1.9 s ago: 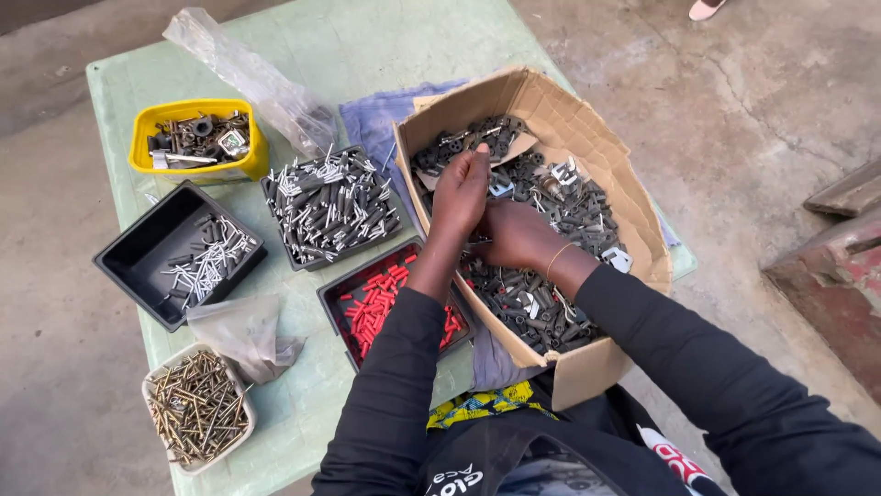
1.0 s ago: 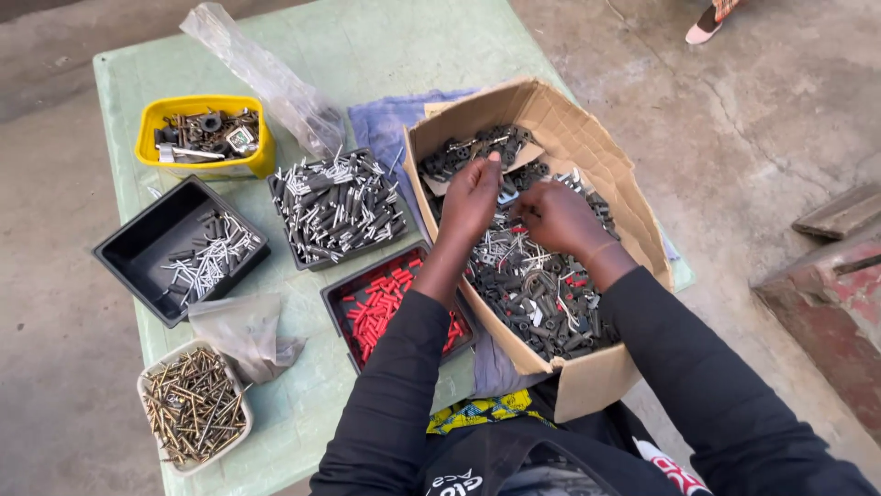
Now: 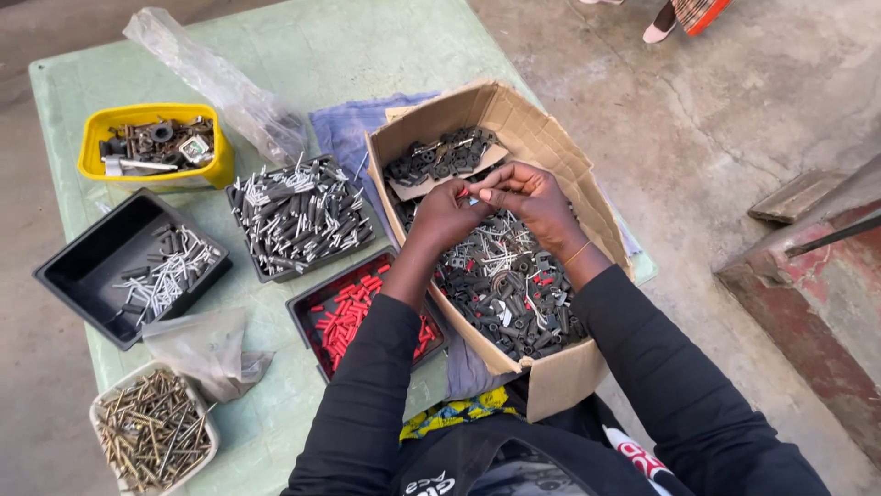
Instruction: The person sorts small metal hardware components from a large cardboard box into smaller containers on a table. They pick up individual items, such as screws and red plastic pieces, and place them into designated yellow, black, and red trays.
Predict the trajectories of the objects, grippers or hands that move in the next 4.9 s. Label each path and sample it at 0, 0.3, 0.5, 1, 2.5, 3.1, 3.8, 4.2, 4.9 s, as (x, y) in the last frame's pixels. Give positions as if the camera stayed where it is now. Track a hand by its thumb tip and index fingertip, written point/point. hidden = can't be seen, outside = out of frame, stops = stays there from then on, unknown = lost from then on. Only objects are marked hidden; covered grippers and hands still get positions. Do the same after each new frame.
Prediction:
left hand: (488, 203)/(479, 201) (476, 193)/(475, 202) (473, 188)/(475, 197) (460, 178)/(472, 197) (467, 179)/(469, 182) (462, 170)/(467, 182) (460, 179)/(471, 184) (482, 199)/(480, 194) (467, 170)/(471, 178)
right hand: (480, 194)/(482, 181) (494, 205)/(488, 200) (501, 243)/(494, 237) (497, 231)/(493, 228) (493, 188)/(486, 179) (461, 264)/(478, 256) (489, 217)/(479, 214) (485, 196)/(490, 179) (464, 264)/(470, 258)

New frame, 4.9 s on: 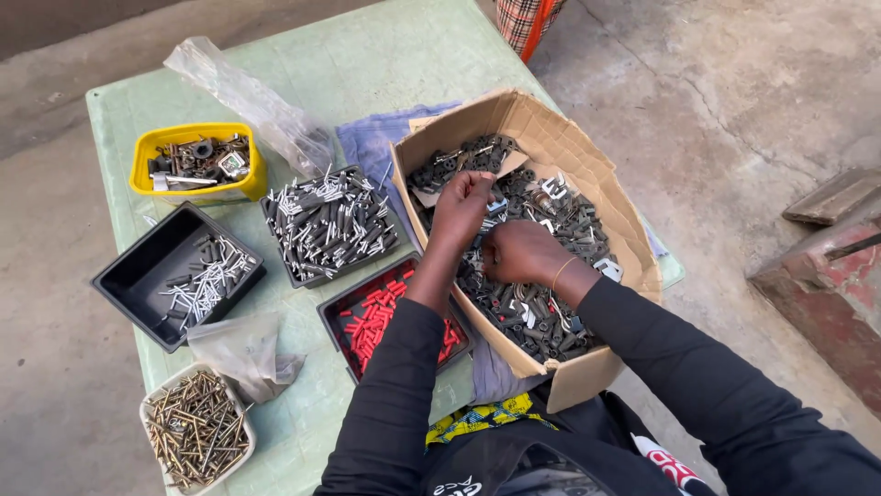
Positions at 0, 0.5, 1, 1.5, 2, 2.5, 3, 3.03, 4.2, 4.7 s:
left hand: (489, 176)/(493, 184) (499, 196)/(501, 197) (482, 183)/(490, 179) (481, 177)/(488, 172) (476, 172)/(484, 174) (477, 168)/(485, 180) stops
right hand: (486, 268)/(493, 263) (502, 204)/(506, 189) (506, 256)/(509, 242) (503, 235)/(502, 220) (487, 242)/(488, 232) (470, 289)/(464, 266) (465, 288)/(467, 270) stops

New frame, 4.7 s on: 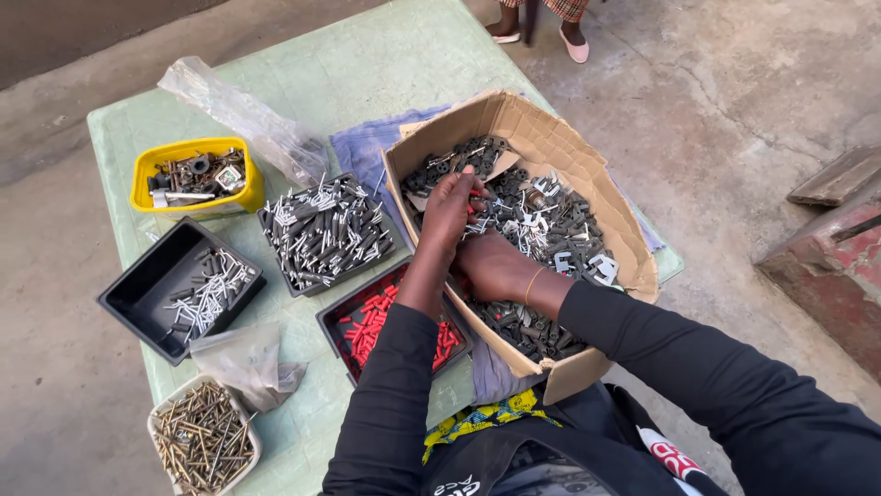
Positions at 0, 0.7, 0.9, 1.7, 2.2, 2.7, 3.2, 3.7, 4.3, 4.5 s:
left hand: (471, 167)/(482, 185) (479, 183)/(485, 195) (473, 177)/(482, 191) (462, 161)/(474, 191) stops
right hand: (460, 287)/(469, 275) (487, 206)/(486, 192) (488, 199)/(483, 187) (483, 256)/(486, 241) (467, 275)/(474, 259) (468, 278)/(464, 260) (475, 279)/(474, 264) (481, 262)/(477, 255) (462, 263)/(472, 253) (464, 268)/(474, 253)

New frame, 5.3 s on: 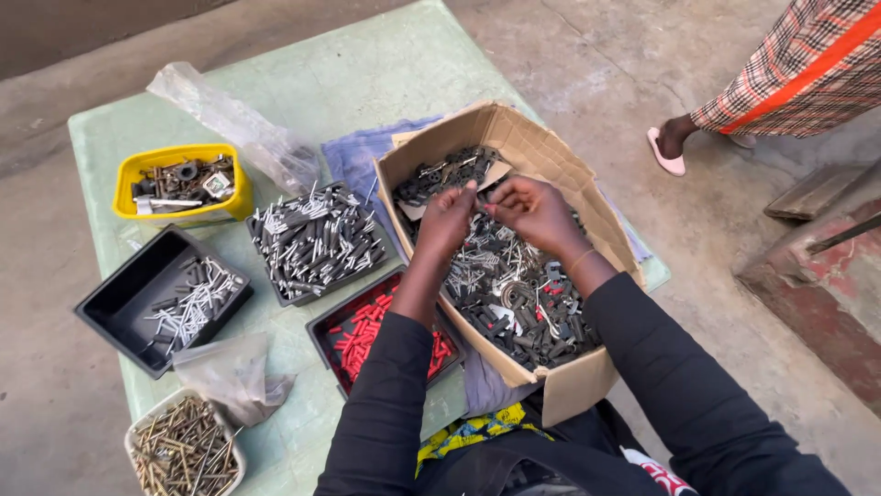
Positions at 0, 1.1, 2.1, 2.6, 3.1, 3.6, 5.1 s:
bunch of small red plastic pieces: hidden (465, 193) (457, 209) (456, 210) (455, 210) (454, 211) hidden
left hand: (469, 182)/(476, 203) (459, 188)/(457, 187) (483, 198)/(483, 196) (457, 192)/(467, 188) (461, 191)/(469, 196) (453, 186)/(465, 189) (468, 184)/(472, 191)
right hand: (488, 210)/(487, 197) (473, 252)/(472, 238) (484, 204)/(485, 194) (511, 208)/(504, 204) (476, 272)/(478, 253) (493, 224)/(486, 208) (489, 193)/(488, 183)

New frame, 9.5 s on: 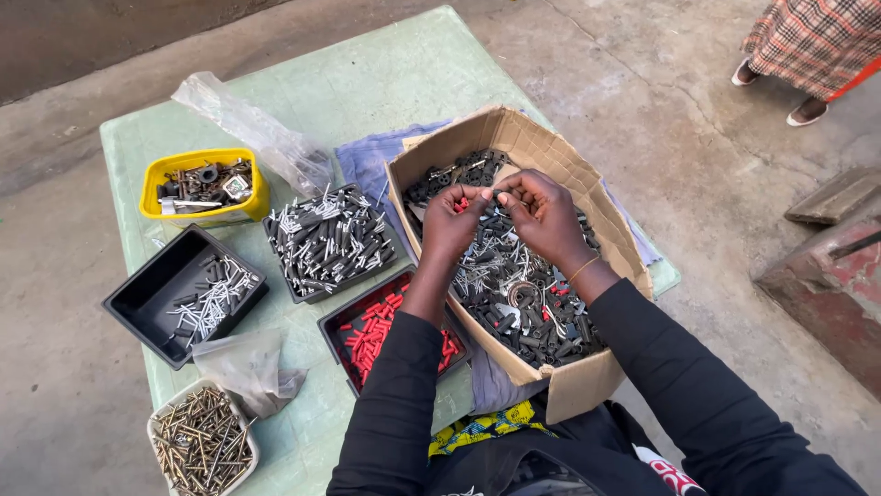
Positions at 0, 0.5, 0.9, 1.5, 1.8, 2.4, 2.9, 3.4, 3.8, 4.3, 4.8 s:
rusty metal ring: (523, 295) (523, 295) (523, 295) (523, 295) (523, 295) (523, 295) (523, 295) (523, 295) (530, 299) (516, 264) (521, 229)
left hand: (489, 191)/(489, 191) (489, 192)/(488, 192) (493, 195)/(491, 194) (488, 190)/(487, 194) (464, 180)/(475, 188) (427, 169)/(440, 207) (365, 319)/(393, 296) (542, 203)/(548, 197) (475, 192)/(489, 185) (445, 172)/(469, 172) (517, 226)/(521, 223)
right hand: (502, 192)/(498, 186) (502, 198)/(497, 193) (498, 206)/(499, 199) (496, 203)/(495, 205) (509, 198)/(512, 186) (521, 204)/(518, 179) (539, 203)/(539, 178) (582, 292)/(574, 286) (525, 306)/(521, 281) (527, 268)/(521, 237) (533, 236)/(539, 211)

